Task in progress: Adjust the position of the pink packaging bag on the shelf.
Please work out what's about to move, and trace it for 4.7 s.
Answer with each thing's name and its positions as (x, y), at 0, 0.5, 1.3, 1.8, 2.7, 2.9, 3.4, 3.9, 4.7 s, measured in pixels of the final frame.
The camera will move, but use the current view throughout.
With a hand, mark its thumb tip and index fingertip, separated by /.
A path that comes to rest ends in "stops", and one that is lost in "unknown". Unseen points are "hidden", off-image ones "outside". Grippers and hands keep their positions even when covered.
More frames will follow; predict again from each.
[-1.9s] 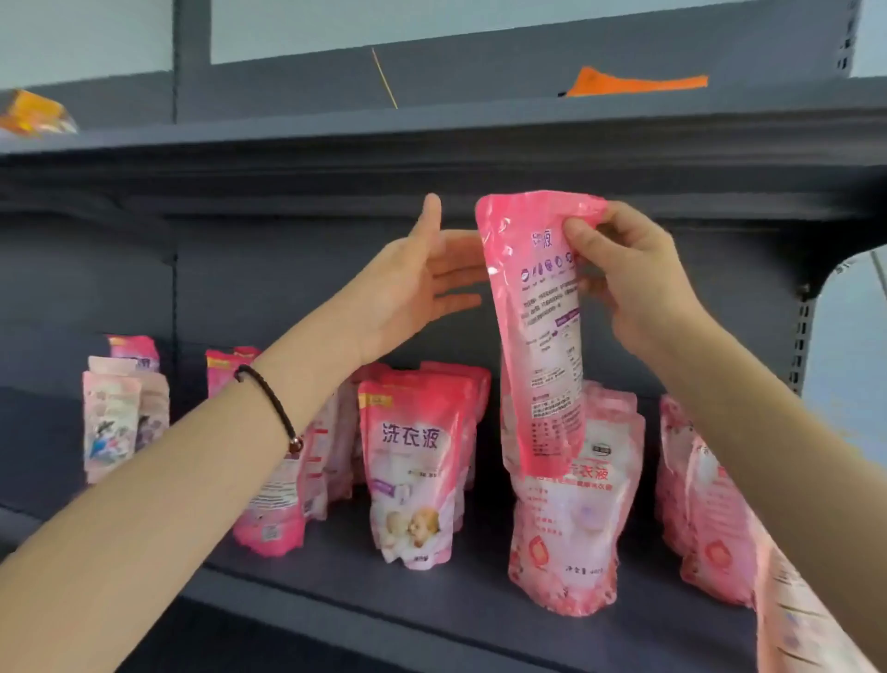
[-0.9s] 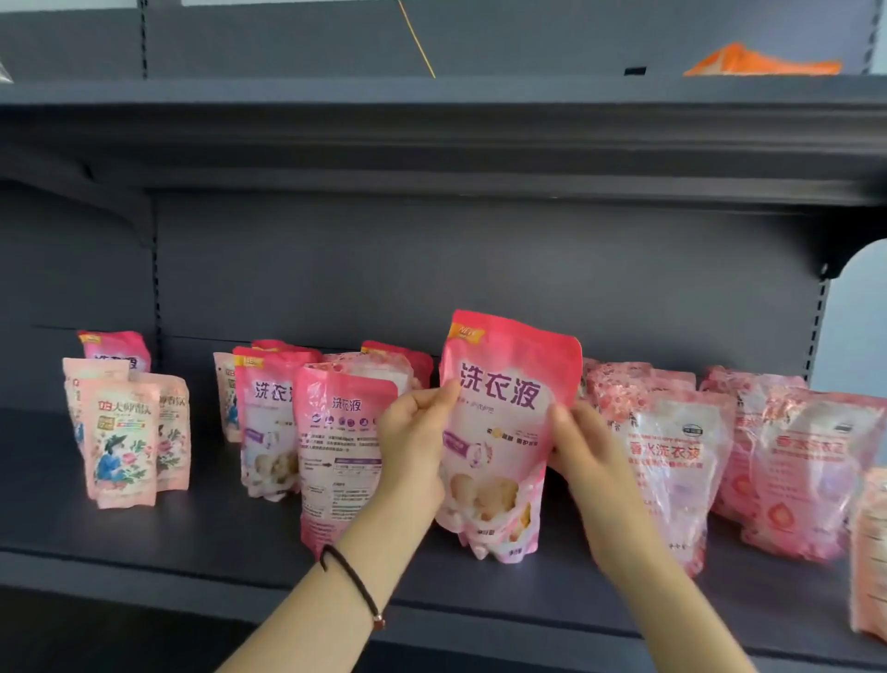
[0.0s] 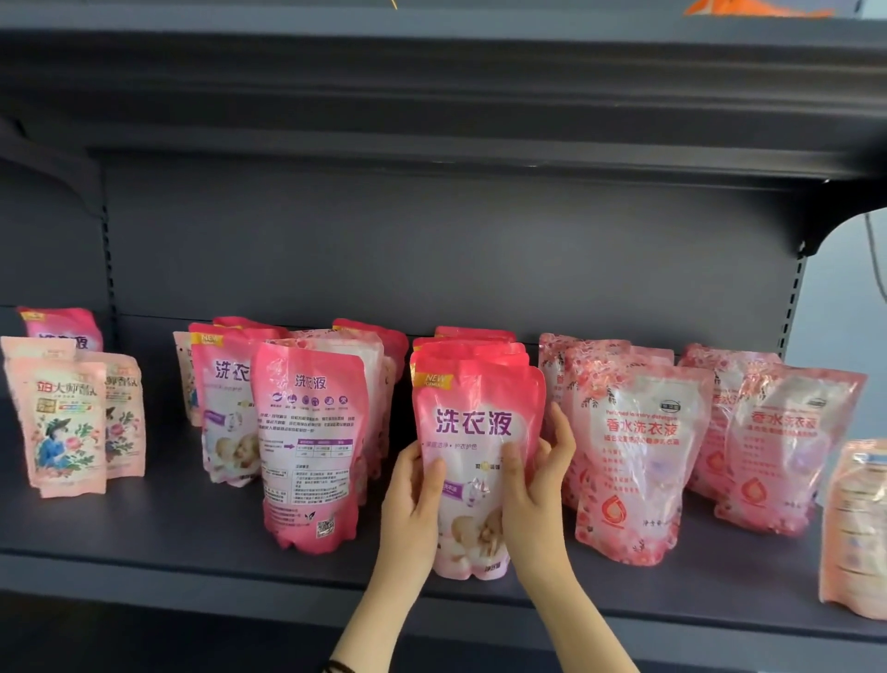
hot pink baby detergent pouch: (475, 469) (471, 475) (470, 457) (592, 474) stops
pale pink floral detergent pouch: (358, 361) (358, 361) (358, 361) (358, 361) (297, 296) (333, 262) (479, 236) (716, 336) (704, 481)
left hand: (443, 460)/(444, 440) (465, 536)/(433, 418) (452, 400)/(441, 341) (469, 364)/(441, 353) (302, 239)/(297, 258) (327, 172)/(326, 196) (446, 133)/(462, 152) (636, 213)/(655, 236) (618, 376)/(638, 383)
right hand: (509, 444)/(541, 405) (458, 538)/(506, 432) (499, 447)/(507, 405) (502, 369)/(508, 370) (370, 259)/(369, 271) (399, 185)/(392, 194) (542, 127)/(534, 144) (762, 204)/(728, 215) (682, 500)/(696, 471)

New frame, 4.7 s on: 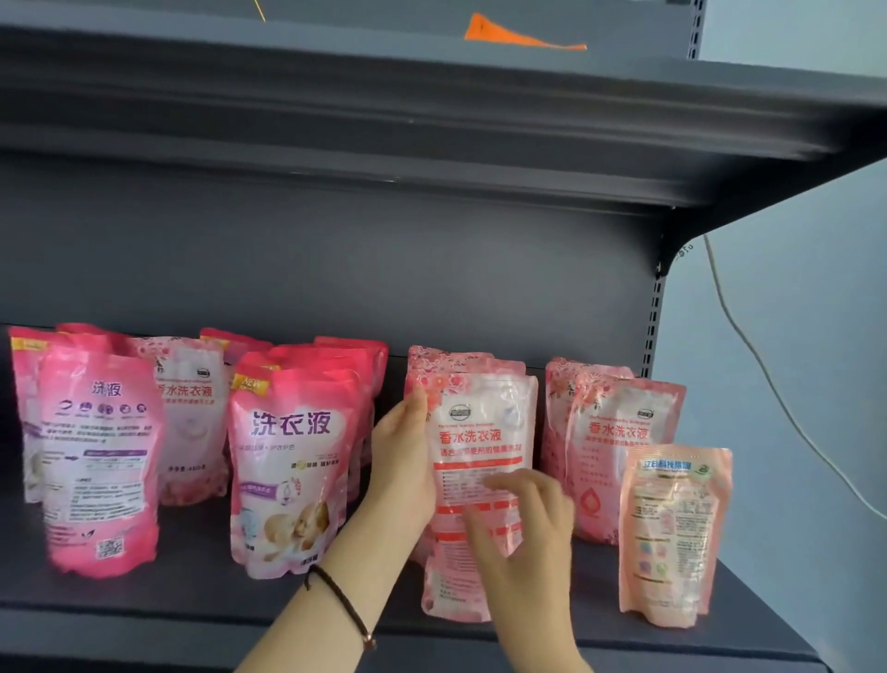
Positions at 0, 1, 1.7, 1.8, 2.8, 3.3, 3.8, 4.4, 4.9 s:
pale pink floral detergent pouch: (478, 488) (467, 493) (461, 471) stops
small peach illustrated pouch: (672, 534) (672, 534) (672, 534) (672, 534) (665, 538) (542, 394) (142, 370) (18, 350) outside
left hand: (425, 384)/(450, 391) (445, 472)/(427, 451) (440, 459)/(420, 445) (441, 459)/(423, 442) (652, 448)/(638, 451) (515, 300)/(517, 315) (71, 232)/(87, 258) outside outside
right hand: (458, 509)/(480, 478) (504, 464)/(491, 485) (433, 551)/(494, 443) (435, 547)/(493, 442) (707, 461)/(694, 453) (500, 327)/(537, 327) (117, 274)/(108, 288) outside outside

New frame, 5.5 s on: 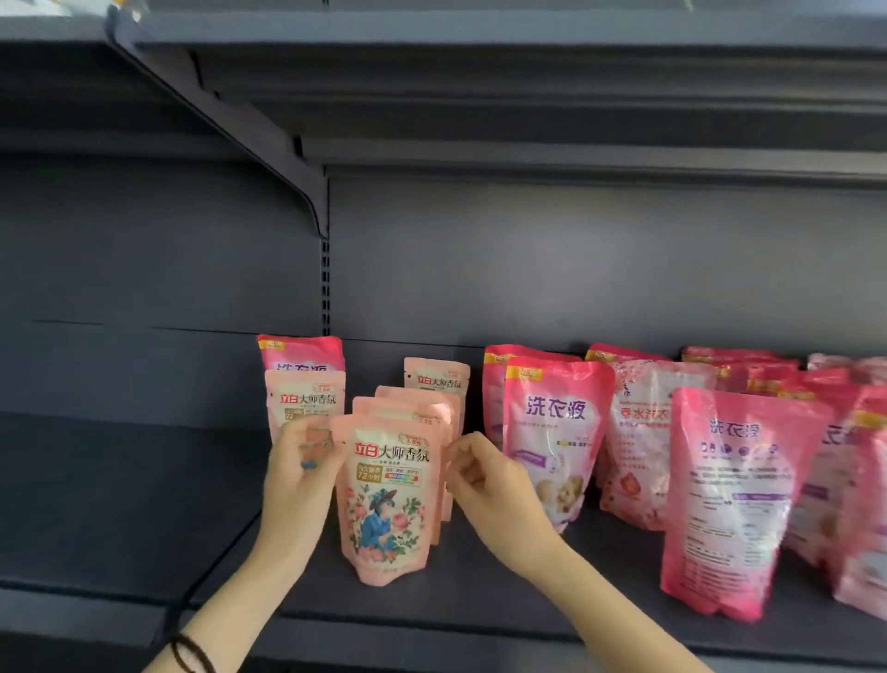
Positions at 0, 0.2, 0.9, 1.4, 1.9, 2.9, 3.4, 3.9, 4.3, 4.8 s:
pale pink floral detergent pouch: (642, 444) (642, 444) (642, 444) (691, 348) (787, 270) outside outside outside outside outside
left hand: (344, 443)/(339, 422) (381, 423)/(381, 394) (643, 353)/(628, 336) (653, 290)/(638, 301) (734, 215)/(746, 222) outside outside outside outside outside
right hand: (451, 474)/(443, 467) (500, 488)/(487, 489) (705, 353)/(686, 339) (712, 296)/(718, 306) (829, 178)/(816, 193) outside outside outside outside outside

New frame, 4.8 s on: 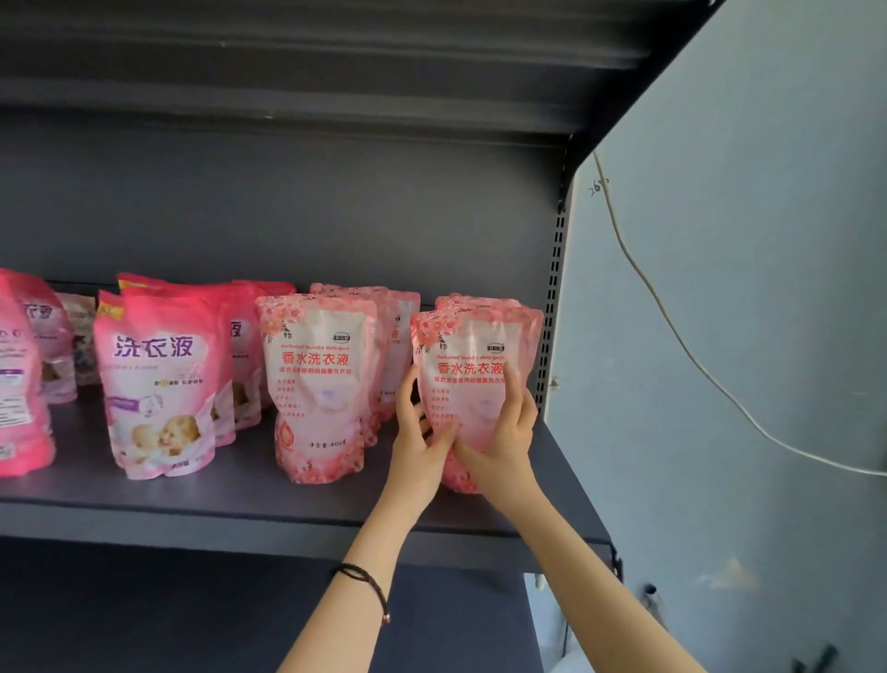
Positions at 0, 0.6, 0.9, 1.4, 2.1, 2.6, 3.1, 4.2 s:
pale pink floral detergent pouch: (468, 400) (473, 388) (476, 389) (473, 422) (473, 422) hidden hidden hidden
small peach illustrated pouch: (122, 339) (122, 339) (122, 339) (122, 339) (122, 339) (122, 339) (120, 330) outside
left hand: (454, 420)/(416, 366) (460, 411)/(431, 360) (462, 413)/(433, 358) (352, 375)/(337, 372) outside outside/(6, 273) (116, 307)/(121, 306) outside
right hand: (448, 428)/(505, 367) (450, 435)/(512, 364) (463, 427)/(509, 375) (399, 355)/(410, 360) (55, 276)/(76, 270) (46, 259)/(64, 263) (149, 314)/(167, 311) outside

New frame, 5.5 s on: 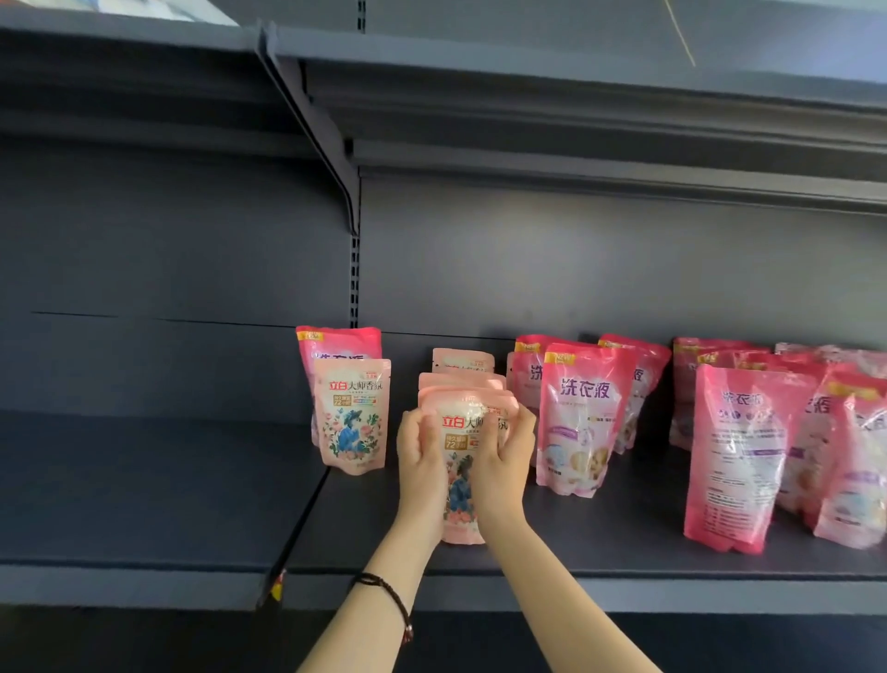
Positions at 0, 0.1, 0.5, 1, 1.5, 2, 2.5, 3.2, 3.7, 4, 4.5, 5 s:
small peach illustrated pouch: (464, 465) (465, 460) (471, 444) (477, 449) (513, 438) stops
hot pink baby detergent pouch: (579, 419) (579, 419) (579, 419) (579, 419) (579, 419) (588, 420) (676, 380) (691, 363) (774, 410) stops
hot pink baby detergent pouch: (741, 458) (741, 458) (741, 458) (741, 458) (741, 458) (741, 458) (741, 458) (741, 458) (741, 458) (733, 455) (753, 475) (762, 483)
left hand: (435, 409)/(449, 408) (438, 404)/(454, 404) (445, 397)/(456, 396) (445, 403)/(448, 402) (497, 347)/(492, 341) (584, 356)/(569, 345) (632, 317)/(629, 323) (640, 342)/(630, 347) (678, 341)/(664, 344) (696, 360)/(708, 367) (709, 369)/(700, 383) (764, 424)/(776, 428)
right hand: (489, 408)/(493, 398) (491, 407)/(499, 398) (491, 399)/(496, 391) (507, 405)/(511, 408) (609, 361)/(596, 367) (625, 367)/(616, 356) (670, 322)/(687, 321) (677, 350)/(682, 351) (703, 342)/(710, 351) (717, 374)/(712, 368) (732, 383)/(758, 383) (811, 409)/(815, 420)

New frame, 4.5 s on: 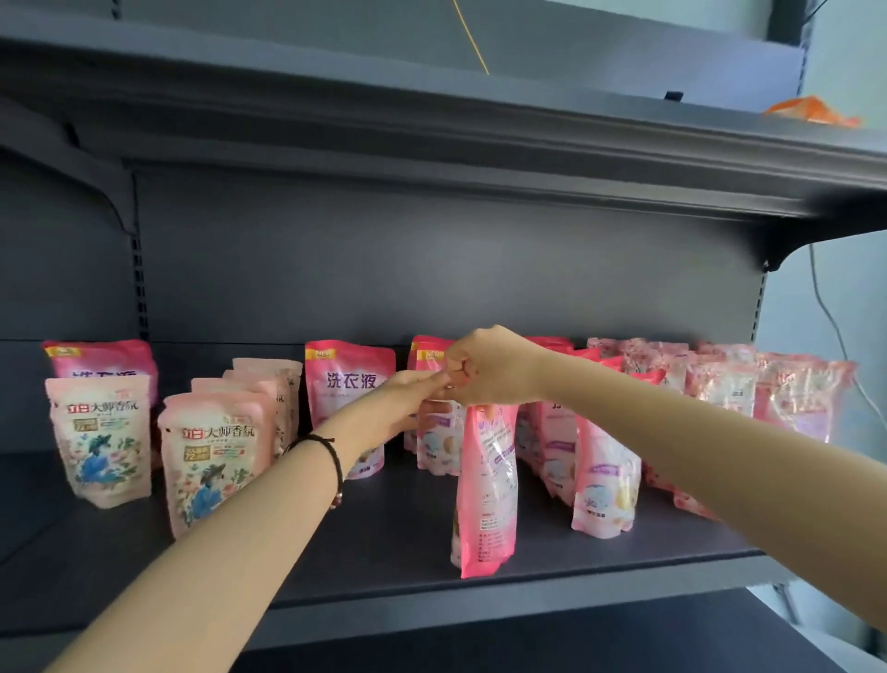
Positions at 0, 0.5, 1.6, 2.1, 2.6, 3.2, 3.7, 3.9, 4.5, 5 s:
hot pink baby detergent pouch: (486, 479) (519, 482) (462, 419) (476, 359) stops
hot pink baby detergent pouch: (349, 395) (349, 395) (349, 395) (349, 395) (354, 384) (442, 417) (462, 442) (460, 442) (464, 443) (469, 441)
left hand: (455, 372)/(459, 386) (514, 424)/(529, 427) (445, 379)/(440, 379) (334, 335)/(334, 320) (332, 319)/(325, 322) (417, 329)/(420, 335) (424, 378)/(434, 376) (437, 425)/(443, 419) (444, 430)/(445, 425) (444, 441)/(455, 434)
right hand: (453, 388)/(469, 388) (523, 410)/(537, 420) (464, 418)/(484, 394) (392, 356)/(390, 344) (384, 327)/(413, 327) (481, 334)/(483, 350) (513, 396)/(506, 390) (508, 431)/(496, 426) (515, 432)/(504, 442) (511, 447)/(508, 454)

